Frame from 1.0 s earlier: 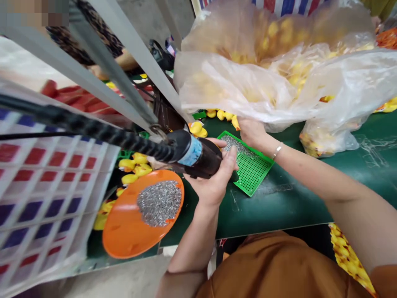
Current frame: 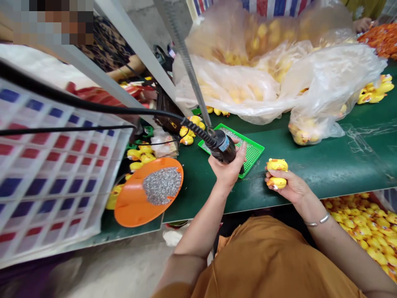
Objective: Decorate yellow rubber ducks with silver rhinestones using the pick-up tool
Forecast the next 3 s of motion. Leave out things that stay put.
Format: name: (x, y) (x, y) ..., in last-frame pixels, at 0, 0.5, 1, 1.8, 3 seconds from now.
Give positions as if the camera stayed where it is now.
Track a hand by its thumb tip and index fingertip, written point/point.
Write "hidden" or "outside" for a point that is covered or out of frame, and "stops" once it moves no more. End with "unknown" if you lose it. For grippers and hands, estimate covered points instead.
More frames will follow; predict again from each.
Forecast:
black electric tool with blue label: (224, 147) (209, 148) (231, 156) (250, 144) (210, 139)
pair of yellow rubber ducks: (277, 174) (272, 169) (271, 168) (272, 169) (268, 174)
left hand: (246, 143)/(239, 142) (248, 136)/(237, 135) (273, 146)/(258, 141) (286, 144)/(270, 147) (231, 132)/(222, 132)
right hand: (268, 171)/(268, 168) (261, 164)/(265, 164) (260, 164)/(264, 162) (260, 167)/(264, 162) (257, 174)/(259, 164)

